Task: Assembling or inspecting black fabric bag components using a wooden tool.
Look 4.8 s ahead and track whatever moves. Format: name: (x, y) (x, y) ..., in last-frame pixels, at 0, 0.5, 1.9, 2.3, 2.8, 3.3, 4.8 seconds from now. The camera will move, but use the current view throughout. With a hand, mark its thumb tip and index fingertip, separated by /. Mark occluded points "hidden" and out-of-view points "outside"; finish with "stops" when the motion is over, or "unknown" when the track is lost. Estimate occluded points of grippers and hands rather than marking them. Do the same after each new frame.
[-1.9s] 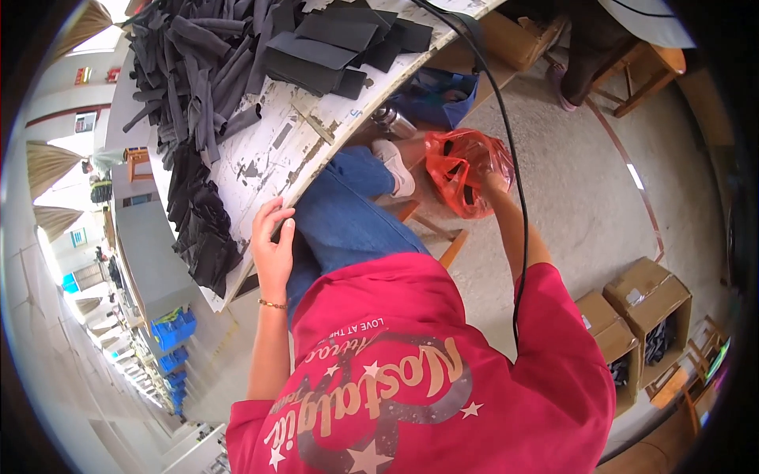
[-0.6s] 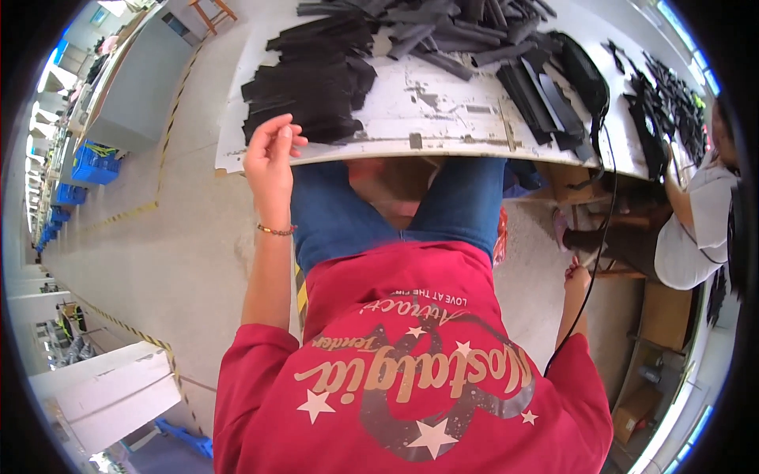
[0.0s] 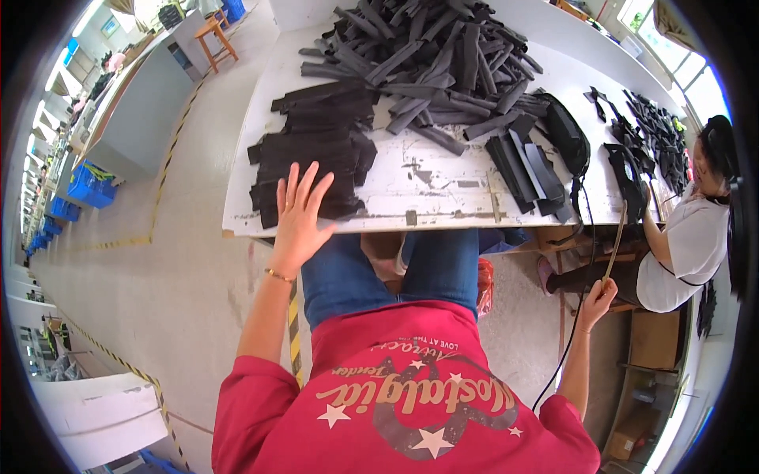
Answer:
flat wooden stick: (615, 245) (511, 175) (443, 165) hidden hidden hidden (445, 163)
left hand: (331, 225)/(332, 175) (312, 110)/(313, 96) (449, 100)/(462, 100) (479, 113)/(490, 113) (504, 130)/(515, 131) (495, 133)/(508, 133) (330, 126)/(330, 123)
right hand: (600, 281)/(605, 279) (527, 200)/(528, 193) (461, 192)/(464, 193) (441, 190)/(442, 185) (444, 196)/(446, 193) (440, 199)/(443, 197) (474, 186)/(477, 191)

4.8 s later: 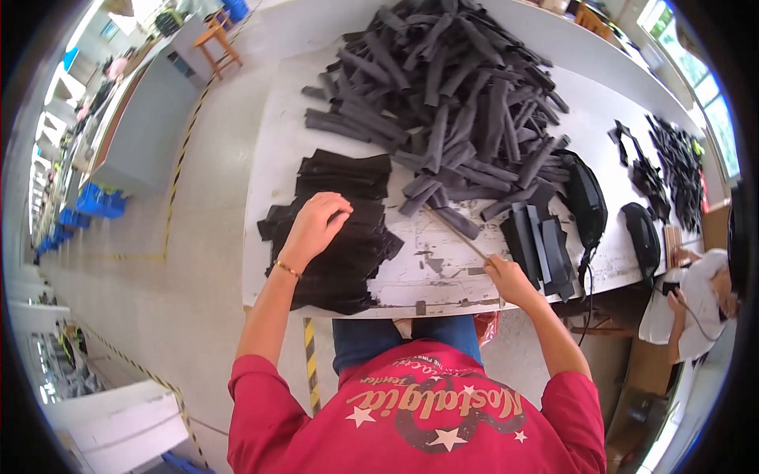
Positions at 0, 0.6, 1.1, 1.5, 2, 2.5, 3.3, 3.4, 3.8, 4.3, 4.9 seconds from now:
flat wooden stick: (464, 238) (446, 238) (441, 235) (395, 224) (403, 233) (425, 264) (426, 244) (421, 244) (417, 224) (419, 233) (409, 191)
black fabric sleeve: hidden (352, 177) (378, 203) (395, 223) (399, 228) (390, 215) (366, 183) (370, 183) (399, 193) (393, 203) (403, 191)
left hand: (347, 216)/(347, 212) (376, 193)/(374, 192) (399, 199)/(398, 197) (380, 189)/(385, 175) (383, 192)/(390, 193) (329, 174)/(341, 168) (351, 157)/(364, 165) (358, 159)/(371, 167) (415, 207)/(430, 218) (362, 175)/(382, 159) (413, 226)/(429, 212)
right hand: (489, 267)/(492, 269) (482, 276)/(483, 272) (470, 262)/(472, 255) (433, 269)/(426, 254) (424, 280)/(422, 281) (447, 306)/(445, 306) (459, 293)/(456, 292) (454, 292)/(451, 290) (430, 262)/(433, 249) (441, 262)/(439, 239) (435, 243)/(438, 230)

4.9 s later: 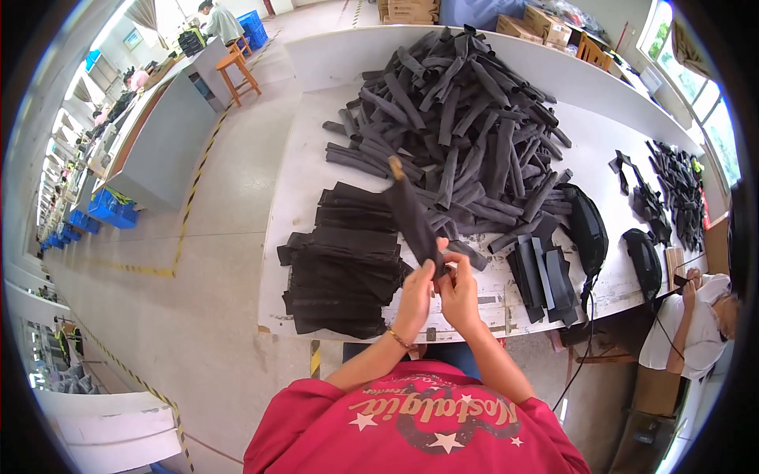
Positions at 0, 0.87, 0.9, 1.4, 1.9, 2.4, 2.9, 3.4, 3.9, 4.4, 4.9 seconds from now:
flat wooden stick: (421, 225) (420, 286) (421, 291) (447, 326) (476, 218) (526, 178) (523, 139) (525, 128) (485, 172) (482, 170) (457, 226)
black fabric sleeve: (416, 225) (405, 248) (400, 252) (397, 261) (428, 258) (481, 264) (469, 240) (486, 216) (448, 245) (492, 188) (492, 188)
left hand: (425, 257)/(439, 245) (399, 212)/(407, 217) (394, 210)/(402, 216) (371, 197)/(387, 202) (384, 210)/(396, 214) (472, 285)/(473, 298) (450, 249)/(448, 239) (448, 248)/(452, 248) (429, 205)/(441, 213) (397, 205)/(394, 198) (389, 207)/(381, 200)
right hand: (444, 274)/(447, 261) (429, 312)/(429, 313) (432, 318)/(432, 320) (474, 369)/(477, 371) (452, 278)/(458, 270) (502, 235)/(501, 241) (505, 191)/(497, 207) (508, 185)/(501, 200) (463, 228)/(465, 230) (505, 216)/(508, 211) (502, 254)/(502, 244)

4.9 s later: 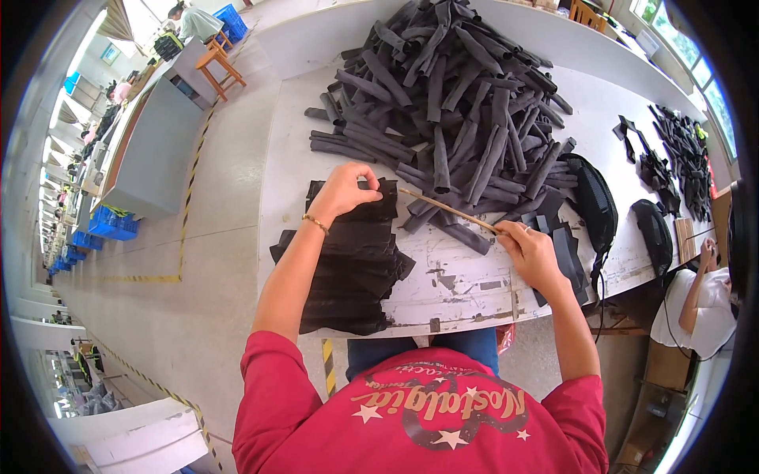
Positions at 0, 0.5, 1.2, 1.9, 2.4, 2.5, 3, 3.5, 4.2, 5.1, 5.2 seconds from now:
flat wooden stick: (452, 211) (424, 208) (417, 276) (429, 292) (432, 207) (461, 175) (456, 193) (463, 176) (558, 112) (456, 170) (449, 174)
black fabric sleeve: (362, 190) (378, 186) (393, 236) (394, 239) (439, 248) (434, 250) (443, 254) (474, 256) (493, 213) (448, 255) (443, 256)
left hand: (377, 195)/(368, 189) (435, 237)/(437, 220) (384, 207)/(392, 212) (373, 211)/(391, 228) (376, 196)/(390, 209) (389, 205)/(400, 220) (406, 211)/(417, 219) (471, 277)/(469, 268) (460, 311)/(461, 327) (435, 210)/(446, 219) (426, 205)/(440, 217)
right hand: (503, 239)/(503, 228) (453, 252)/(448, 241) (431, 302)/(425, 305) (454, 331)/(451, 335) (449, 277)/(457, 262) (450, 254)/(455, 247) (458, 274)/(464, 264) (488, 242)/(488, 252) (541, 167)/(533, 183) (457, 237)/(457, 238) (453, 238)/(454, 240)

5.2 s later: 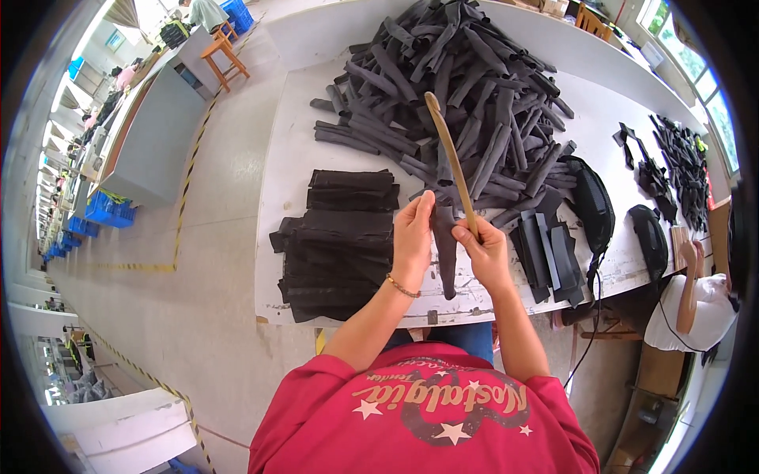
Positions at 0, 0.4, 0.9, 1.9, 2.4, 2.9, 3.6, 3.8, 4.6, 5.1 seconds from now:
flat wooden stick: (454, 166) (512, 90) (462, 194) (448, 223) (454, 221) (434, 229) (412, 256) (420, 285) (443, 310) (507, 164)
black fabric sleeve: (445, 246) (482, 140) (493, 133) stops
black fabric sleeve: hidden hidden (365, 183) (368, 186) (376, 191) (425, 225) (403, 235) (398, 246) (400, 247) (446, 229)
left hand: (430, 195)/(444, 208) (385, 172)/(382, 169) (375, 195)/(374, 186) (371, 174)/(368, 172) (380, 191)/(379, 187) (440, 242)/(447, 233) (391, 207)/(399, 208) (380, 196)/(391, 204) (352, 181)/(364, 195) (419, 203)/(415, 199)
right hand: (456, 229)/(457, 231) (518, 151)/(522, 138) (496, 236)/(497, 228) (488, 257)/(488, 248) (496, 255)/(496, 245) (464, 256)/(459, 244) (429, 296)/(422, 294) (440, 321)/(433, 321) (475, 350)/(475, 352) (467, 228)/(468, 231)

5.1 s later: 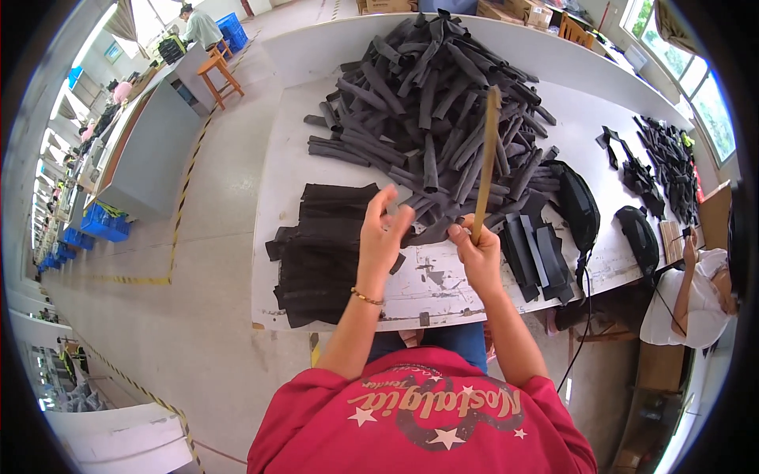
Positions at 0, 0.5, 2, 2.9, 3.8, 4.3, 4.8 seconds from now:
flat wooden stick: (487, 166) (547, 132) (452, 194) (438, 230) (402, 270) (413, 286) (428, 272)
black fabric sleeve: (434, 232) (469, 226) (473, 184) stops
black fabric sleeve: hidden hidden (357, 192) (366, 204) (384, 239) (390, 251) (353, 206)
left hand: (406, 205)/(403, 203) (457, 272)/(460, 289) (365, 185)/(366, 180) (378, 198)/(379, 186) (369, 207)/(381, 215) (366, 212)/(384, 211) (322, 176)/(334, 169)
right hand: (453, 227)/(454, 230) (493, 170)/(488, 173) (489, 234)/(486, 230) (477, 258)/(475, 251) (418, 301)/(416, 303) (427, 314)/(425, 320) (458, 318)/(454, 323)

